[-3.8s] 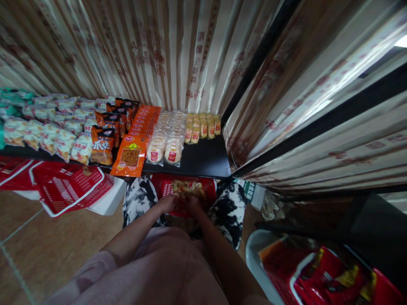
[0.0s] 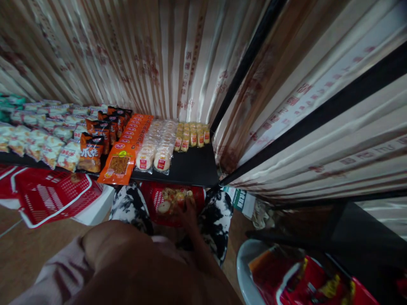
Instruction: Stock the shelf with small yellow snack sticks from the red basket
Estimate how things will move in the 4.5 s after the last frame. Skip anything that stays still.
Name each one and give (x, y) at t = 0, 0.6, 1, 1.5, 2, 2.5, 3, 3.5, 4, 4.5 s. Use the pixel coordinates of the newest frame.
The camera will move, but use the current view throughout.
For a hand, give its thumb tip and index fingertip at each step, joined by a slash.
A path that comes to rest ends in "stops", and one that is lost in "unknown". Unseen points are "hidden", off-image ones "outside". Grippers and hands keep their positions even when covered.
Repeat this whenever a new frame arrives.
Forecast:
small yellow snack stick: (189, 195) (188, 196) (190, 196) (191, 180) (193, 172) (195, 162) (196, 151) (195, 145) stops
right hand: (177, 207)/(182, 198) (176, 208)/(179, 199) (178, 205)/(179, 198) (188, 186)/(189, 179) (192, 177)/(196, 168) (194, 167)/(198, 159) (197, 158)/(199, 152) (194, 152)/(198, 149) (195, 150)/(196, 146) (196, 151)/(194, 146)

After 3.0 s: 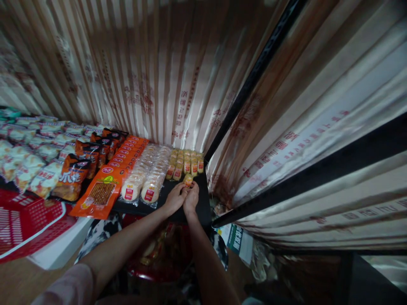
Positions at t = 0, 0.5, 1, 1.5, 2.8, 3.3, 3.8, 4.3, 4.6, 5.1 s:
small yellow snack stick: (188, 180) (186, 174) stops
left hand: (185, 190)/(188, 186) (181, 189)/(184, 183) (178, 193)/(183, 182) (180, 193)/(182, 183) (176, 206)/(179, 196) (163, 243)/(168, 230) (150, 255)/(155, 254) (150, 257)/(153, 257) (150, 255)/(152, 256) (146, 244)/(149, 241)
right hand: (188, 189)/(191, 182) (185, 181)/(189, 179) (186, 179)/(188, 175) (187, 181)/(186, 174) (179, 199)/(176, 193) (168, 233)/(161, 225) unknown

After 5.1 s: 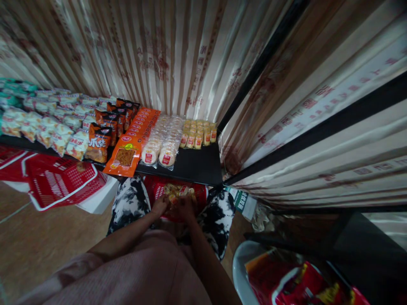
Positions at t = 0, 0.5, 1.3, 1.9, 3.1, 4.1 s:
small yellow snack stick: (173, 199) (173, 199) (183, 194) (193, 187) (203, 170) (209, 150)
left hand: (166, 199)/(169, 197) (168, 199)/(171, 194) (178, 194)/(181, 187) (189, 186)/(190, 177) (197, 178)/(202, 171) (206, 161)/(209, 159)
right hand: (178, 202)/(177, 200) (174, 203)/(174, 203) (182, 202)/(183, 196) (189, 194)/(191, 191) (201, 175)/(205, 167) (209, 160)/(211, 151)

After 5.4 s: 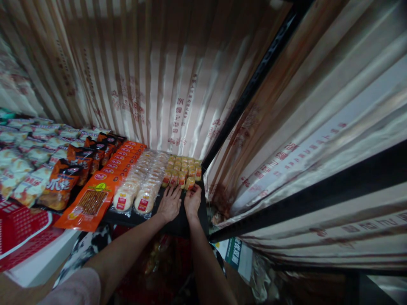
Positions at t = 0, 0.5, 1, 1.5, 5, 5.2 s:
left hand: (180, 200)/(182, 190) (180, 201)/(182, 190) (180, 201)/(182, 192) (180, 201)/(182, 193) (138, 263)/(141, 263) (141, 264)/(142, 260)
right hand: (190, 191)/(194, 185) (189, 186)/(192, 182) (188, 186)/(191, 182) (189, 188)/(191, 184) (145, 265)/(140, 262) (147, 264)/(142, 261)

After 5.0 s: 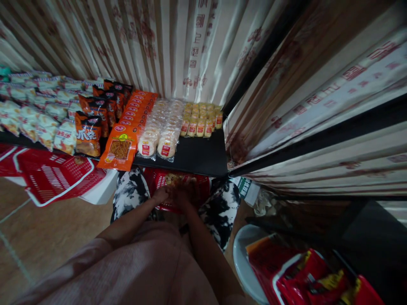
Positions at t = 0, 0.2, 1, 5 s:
right hand: (175, 194)/(170, 193) (176, 194)/(172, 193) (183, 189)/(178, 186) (178, 197)/(177, 195)

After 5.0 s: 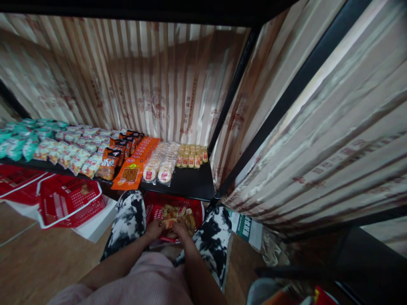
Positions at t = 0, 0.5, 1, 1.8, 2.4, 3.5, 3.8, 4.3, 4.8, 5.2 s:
small yellow snack stick: (169, 224) (170, 221) (170, 219) (193, 188) (204, 175) (205, 159) stops

